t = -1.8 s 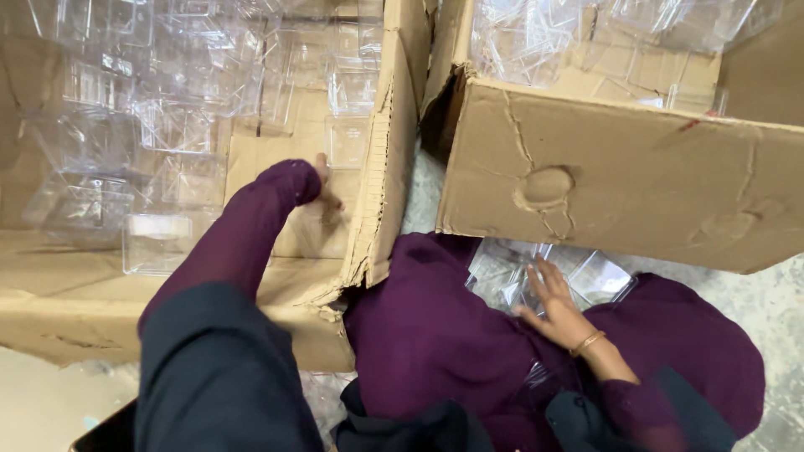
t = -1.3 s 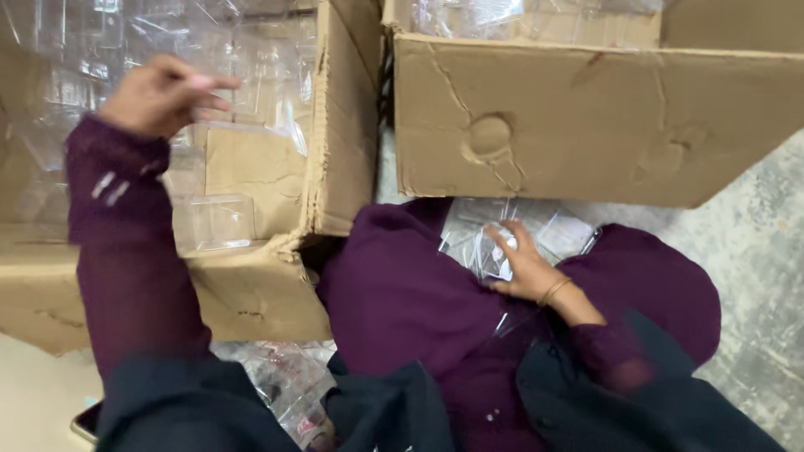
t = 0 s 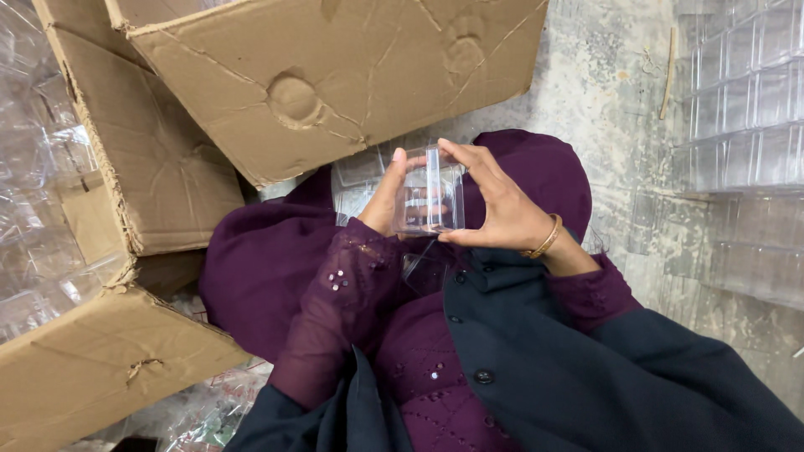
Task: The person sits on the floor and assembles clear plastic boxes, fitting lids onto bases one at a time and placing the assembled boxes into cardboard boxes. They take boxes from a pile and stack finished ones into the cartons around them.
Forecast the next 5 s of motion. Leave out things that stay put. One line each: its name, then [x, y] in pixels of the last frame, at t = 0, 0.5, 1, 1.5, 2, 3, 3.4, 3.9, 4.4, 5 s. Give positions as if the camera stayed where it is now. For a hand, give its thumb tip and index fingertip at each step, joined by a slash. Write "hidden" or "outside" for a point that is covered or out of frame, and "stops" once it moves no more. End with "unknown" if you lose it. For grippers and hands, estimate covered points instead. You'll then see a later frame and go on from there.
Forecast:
clear plastic box base: [417, 198] [426, 197] [647, 228] [685, 223] hidden hidden hidden hidden hidden hidden
clear plastic lid: [445, 191] [449, 195] [654, 229] [690, 223] hidden hidden hidden hidden hidden hidden
clear plastic box base: hidden hidden hidden hidden hidden [129, 133] [247, 217] [431, 195] [451, 182] [454, 185]
clear plastic lid: hidden hidden [386, 210] [398, 263] [402, 227] [349, 227] [362, 179] [478, 192] [482, 181] [478, 186]
left hand: [395, 154]/[431, 163] [403, 153]/[446, 162] [388, 212]/[383, 199] [398, 268]/[402, 246] [378, 208]/[384, 193] [173, 156]/[157, 149] [210, 207]/[204, 179] [407, 160]/[431, 167] [438, 144]/[462, 153] [443, 149]/[468, 160]
right hand: [444, 241]/[440, 142] [442, 248]/[440, 145] [613, 229]/[683, 209] [666, 209]/[715, 195] [433, 213]/[417, 170] [361, 258]/[340, 221] [371, 234]/[374, 140] [458, 229]/[483, 144] [469, 230]/[488, 134] [467, 237]/[484, 144]

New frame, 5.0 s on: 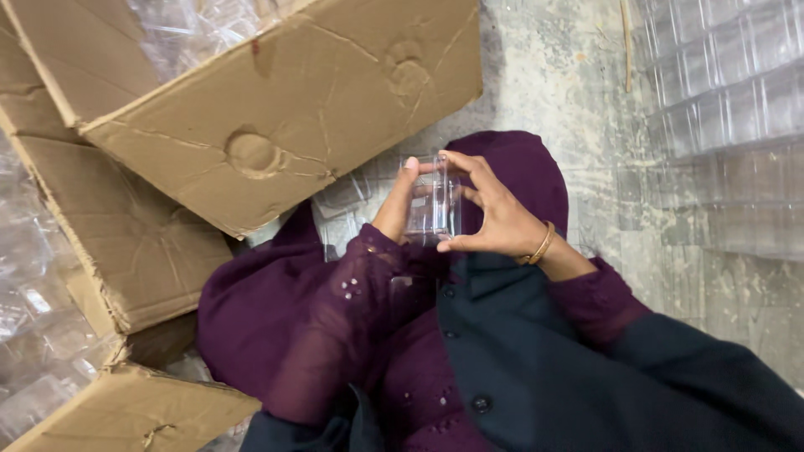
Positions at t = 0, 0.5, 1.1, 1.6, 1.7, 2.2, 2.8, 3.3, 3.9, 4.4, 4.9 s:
clear plastic box base: [423, 201] [685, 197] [671, 168] hidden hidden hidden hidden hidden hidden hidden hidden
clear plastic lid: [447, 198] [692, 195] [676, 165] hidden hidden hidden hidden hidden hidden hidden hidden
clear plastic box base: hidden hidden hidden hidden hidden [54, 248] [11, 255] [259, 239] [362, 212] [374, 213] [380, 209]
clear plastic lid: hidden [332, 211] [331, 214] [377, 274] [373, 263] [355, 271] [342, 270] [316, 203] [393, 204] [404, 204] [410, 201]
left hand: [409, 166]/[439, 170] [355, 229]/[324, 204] [336, 225]/[325, 215] [351, 274]/[361, 254] [332, 295]/[323, 256] [104, 258]/[87, 251] [89, 260]/[42, 249] [235, 225]/[236, 217] [337, 190]/[362, 176] [359, 184]/[376, 171] [363, 181]/[378, 168]
right hand: [445, 252]/[443, 157] [651, 198]/[720, 168] [619, 180]/[643, 158] [385, 301]/[353, 280] [377, 293]/[346, 258] [376, 302]/[336, 265] [360, 294]/[324, 256] [331, 257]/[306, 152] [405, 257]/[390, 158] [410, 257]/[397, 163] [414, 256]/[401, 160]

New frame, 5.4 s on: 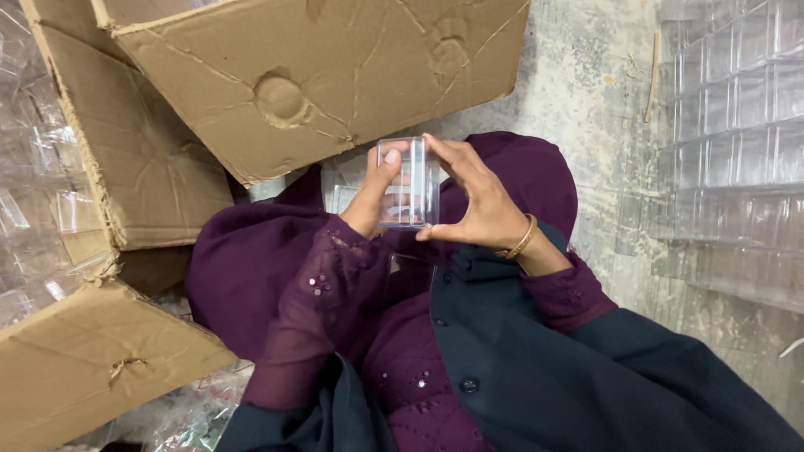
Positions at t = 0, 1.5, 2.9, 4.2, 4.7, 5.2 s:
clear plastic box base: hidden hidden [157, 168] [373, 189] stops
clear plastic lid: hidden [404, 181] [350, 202] [390, 186] [398, 185] [402, 183]
left hand: [390, 154]/[404, 146] [384, 185]/[381, 169] [100, 168]/[67, 143] [348, 157]/[387, 164] [349, 157]/[388, 171] [349, 155]/[376, 159]
right hand: [420, 241]/[427, 138] [412, 229]/[420, 154] [362, 235]/[332, 165] [394, 235]/[381, 142] [396, 234]/[384, 142] [398, 233]/[387, 139]

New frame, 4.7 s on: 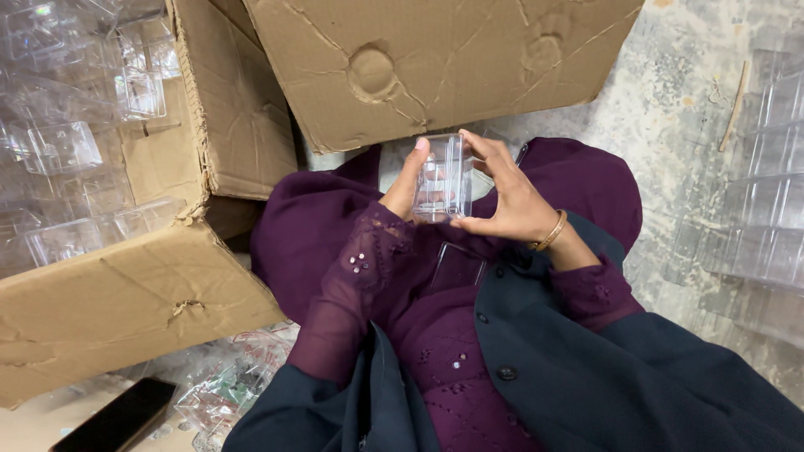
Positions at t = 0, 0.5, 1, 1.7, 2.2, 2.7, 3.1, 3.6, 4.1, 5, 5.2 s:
clear plastic box base: [437, 178] [438, 175] [443, 180] [448, 186] [462, 206] [468, 197] [475, 189] [477, 190] [481, 188] [501, 184] [503, 183]
clear plastic lid: [462, 177] [467, 176] [468, 181] [472, 188] [476, 200] [482, 193] [492, 182] [494, 183] [498, 182] [516, 180] [518, 180]
left hand: [417, 142]/[447, 163] [419, 140]/[437, 149] [424, 146]/[451, 150] [428, 147]/[456, 158] [445, 147]/[461, 125] [459, 156]/[474, 138] [462, 149]/[480, 124] [465, 141]/[489, 135] [470, 141]/[490, 138] [534, 232]/[517, 130] [530, 222]/[527, 130]
right hand: [456, 224]/[463, 132] [459, 224]/[468, 129] [458, 231]/[469, 135] [464, 235]/[476, 136] [480, 205]/[466, 154] [486, 179]/[455, 165] [502, 166]/[464, 163] [500, 168]/[467, 159] [506, 168]/[474, 163] [514, 161]/[486, 146] [518, 154]/[491, 153]

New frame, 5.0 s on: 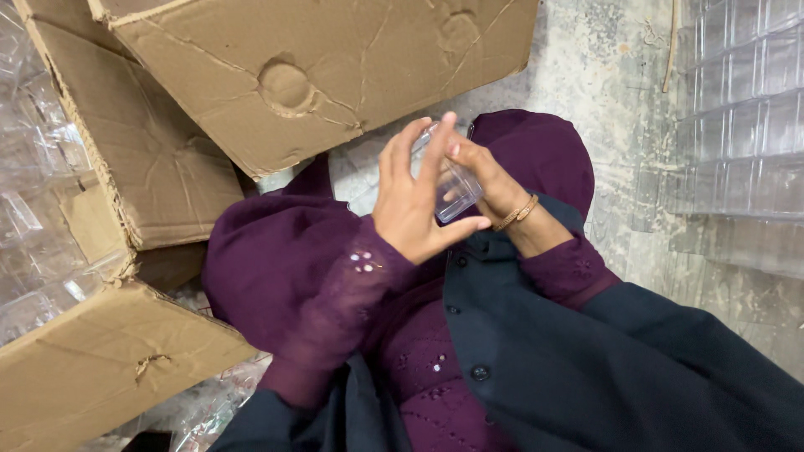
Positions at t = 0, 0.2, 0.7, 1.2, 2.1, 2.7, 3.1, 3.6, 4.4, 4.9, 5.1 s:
clear plastic box base: [442, 173] [445, 172] [448, 168] [456, 174] [478, 179] [470, 150] [486, 153] [692, 223] hidden hidden hidden
clear plastic lid: [456, 167] [459, 165] [463, 161] [472, 166] [493, 171] [477, 140] [492, 141] [702, 222] hidden hidden hidden
stack of clear plastic boxes: [746, 138] [746, 138] [746, 138] [746, 138] [746, 138] [746, 138] [746, 138] [746, 138] outside outside outside
left hand: [481, 217]/[438, 120] [478, 206]/[449, 117] [476, 199]/[428, 105] [485, 204]/[438, 115] [505, 215]/[463, 117] [461, 138]/[443, 93] [452, 125]/[455, 103] [470, 160]/[475, 118] [391, 195]/[393, 164] stops
right hand: [452, 147]/[424, 135] [456, 138]/[432, 141] [457, 140]/[428, 120] [467, 143]/[437, 114] [488, 154]/[463, 114] [485, 202]/[515, 109] [502, 186]/[529, 136] [654, 218]/[709, 207] outside/[771, 292] outside/[785, 269] outside/[798, 268]

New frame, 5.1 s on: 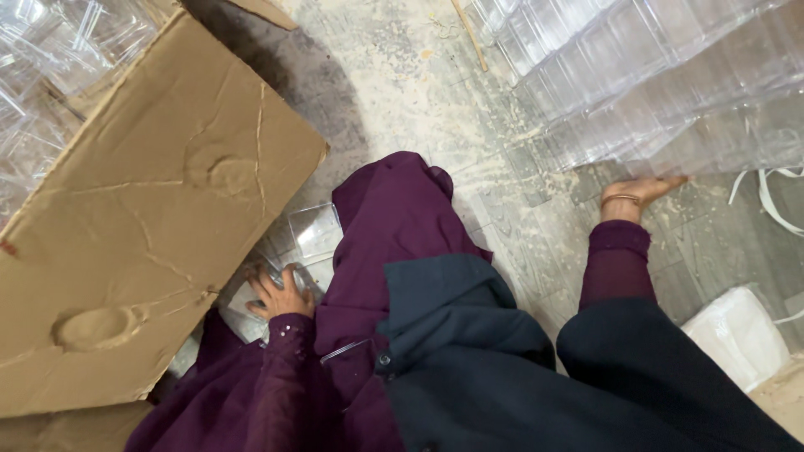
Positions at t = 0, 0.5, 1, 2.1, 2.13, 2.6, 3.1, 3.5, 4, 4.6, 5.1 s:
clear plastic box base: hidden hidden hidden hidden hidden outside outside outside [175, 322] [258, 299] [259, 308]
clear plastic lid: hidden hidden hidden hidden hidden [269, 318] [305, 328] [179, 369] [293, 350] [270, 304] [292, 286]
stack of clear plastic boxes: [660, 82] [642, 62] [628, 26] hidden hidden hidden hidden hidden [456, 129] stops
left hand: [309, 293]/[293, 265] [309, 290]/[294, 266] [320, 268]/[297, 238] outside outside outside [39, 435]/outside outside [116, 343]/[143, 287] [194, 289]/[244, 253] [227, 275]/[268, 241]
right hand: [714, 166]/[701, 155] [673, 115]/[640, 68] [689, 82]/[684, 67] [273, 295]/[256, 261] [275, 293]/[254, 261] [279, 306]/[260, 302] [310, 359]/[299, 316] [225, 392]/[123, 344] [325, 351]/[260, 301] [297, 343]/[241, 273] [299, 352]/[226, 276]

